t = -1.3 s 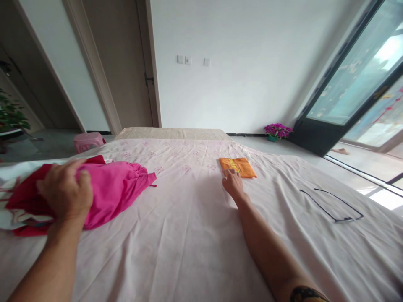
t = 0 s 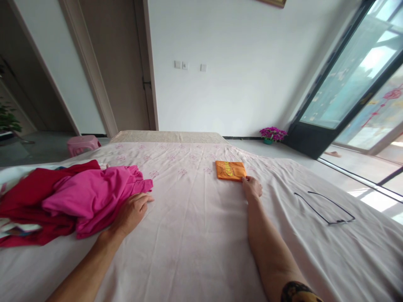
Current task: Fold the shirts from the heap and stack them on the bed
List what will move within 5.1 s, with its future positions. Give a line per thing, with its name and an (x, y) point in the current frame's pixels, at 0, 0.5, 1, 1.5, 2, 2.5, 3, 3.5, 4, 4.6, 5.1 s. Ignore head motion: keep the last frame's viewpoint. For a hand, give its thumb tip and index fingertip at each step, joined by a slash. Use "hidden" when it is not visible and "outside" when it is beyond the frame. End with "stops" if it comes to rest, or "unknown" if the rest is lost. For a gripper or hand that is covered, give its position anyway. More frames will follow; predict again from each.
orange T-shirt: (231, 170) (231, 171) (225, 162) (181, 196) (177, 193) (183, 193) (198, 204) (173, 209) (128, 171) (51, 175) (42, 178)
left hand: (144, 203)/(153, 201) (145, 203)/(153, 201) (144, 202)/(153, 198) (156, 202)/(159, 192) (144, 193)/(145, 192) (130, 190)/(122, 178) (174, 200)/(174, 195) (145, 182)/(146, 175) (94, 149)/(106, 138) (46, 183)/(39, 188) (61, 198)/(53, 183)
right hand: (244, 178)/(246, 178) (243, 178)/(248, 177) (223, 163)/(223, 161) (204, 193)/(199, 185) (207, 176)/(204, 177) (218, 161)/(215, 167) (211, 171)/(210, 178) (205, 175)/(201, 167) (200, 169)/(198, 164) (194, 192)/(192, 183) (194, 190)/(192, 183)

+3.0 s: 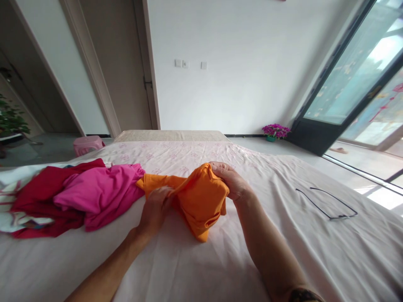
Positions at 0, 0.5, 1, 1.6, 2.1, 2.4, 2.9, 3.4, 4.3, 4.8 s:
orange T-shirt: (198, 198) (175, 203) (132, 167) (61, 173) (54, 175) (52, 176) (50, 175) (47, 177) (52, 176) (50, 177)
left hand: (176, 196)/(176, 191) (148, 178)/(149, 172) (100, 147)/(110, 137) (56, 180)/(50, 186) (71, 194)/(63, 180) (67, 197)/(61, 183) (63, 199)/(60, 184) (62, 199)/(60, 186) (63, 199)/(61, 186) (63, 199)/(56, 186)
right hand: (210, 166)/(209, 174) (204, 170)/(201, 163) (201, 165)/(198, 161) (195, 188)/(194, 180) (195, 186)/(193, 180) (195, 187)/(193, 180) (197, 186)/(195, 181) (199, 186)/(197, 181) stops

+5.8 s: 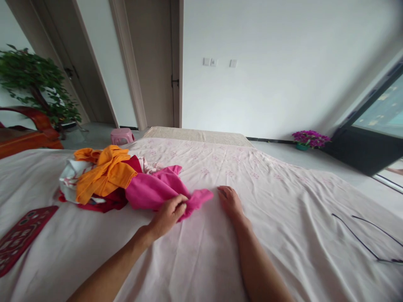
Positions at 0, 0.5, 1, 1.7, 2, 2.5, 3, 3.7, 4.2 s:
bright pink T-shirt: (162, 190) (182, 211) (187, 209) (185, 189) (186, 197) (208, 197) (204, 189) (207, 194) (191, 172)
left hand: (185, 204)/(189, 206) (160, 191)/(160, 183) (162, 201)/(158, 206) (159, 151)/(160, 154) (176, 155)/(175, 150) (198, 198)/(199, 200) (175, 174)/(179, 169) (166, 184)/(170, 182) (170, 153)/(171, 150)
right hand: (222, 193)/(218, 189) (211, 202)/(210, 196) (241, 183)/(238, 181) (244, 181)/(241, 175) (233, 187)/(232, 189) (252, 196)/(254, 189) (246, 192)/(242, 186) (264, 208)/(253, 195) (245, 155)/(242, 147)

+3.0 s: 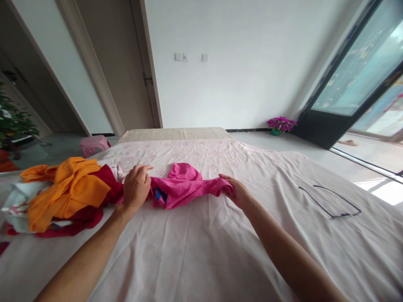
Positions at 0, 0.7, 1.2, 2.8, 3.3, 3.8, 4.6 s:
bright pink T-shirt: (184, 187) (186, 192) (169, 172) (192, 191) stops
left hand: (150, 177)/(155, 171) (141, 189)/(146, 186) (143, 156)/(145, 153) (162, 180)/(164, 179) (168, 177)/(164, 169) stops
right hand: (224, 182)/(220, 177) (238, 194)/(229, 184) (220, 147)/(217, 139) (245, 178)/(241, 176) (223, 162)/(223, 163) (228, 157)/(229, 158) (225, 160)/(223, 156)

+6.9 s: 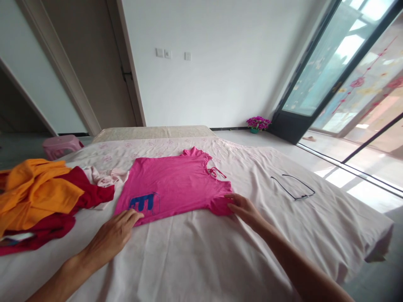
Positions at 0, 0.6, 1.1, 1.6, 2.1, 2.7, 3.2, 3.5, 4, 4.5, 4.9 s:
left hand: (128, 227)/(145, 218) (118, 225)/(132, 220) (138, 213)/(147, 206) (137, 207)/(144, 201) (150, 216)/(158, 209) (208, 210)/(207, 211) (208, 219)/(209, 208) (165, 217)/(168, 204) (143, 227)/(141, 227) (158, 223)/(165, 203) (159, 232)/(169, 211)
right hand: (228, 204)/(225, 196) (235, 210)/(231, 205) (231, 210)/(221, 195) (216, 197)/(211, 197) (227, 213)/(221, 201) (236, 216)/(225, 216) (227, 184)/(226, 178) (227, 184)/(225, 177) (215, 210)/(205, 205) (223, 222)/(212, 221) (232, 187)/(233, 186)

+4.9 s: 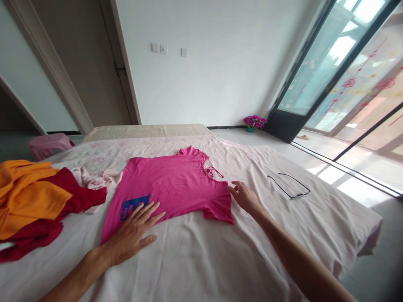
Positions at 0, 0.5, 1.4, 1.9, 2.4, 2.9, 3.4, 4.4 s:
bright pink T-shirt: (169, 187) (168, 187) (166, 187) (166, 177) (164, 174) (164, 181) (164, 189) (162, 186)
left hand: (154, 236)/(164, 213) (153, 236)/(164, 215) (111, 228)/(115, 226) unknown
right hand: (229, 187)/(230, 185) (214, 190)/(210, 188) (220, 201)/(214, 202) (206, 169)/(204, 171) (203, 166)/(204, 161) (207, 178)/(205, 168) (201, 177)/(197, 173) (208, 180)/(209, 176)

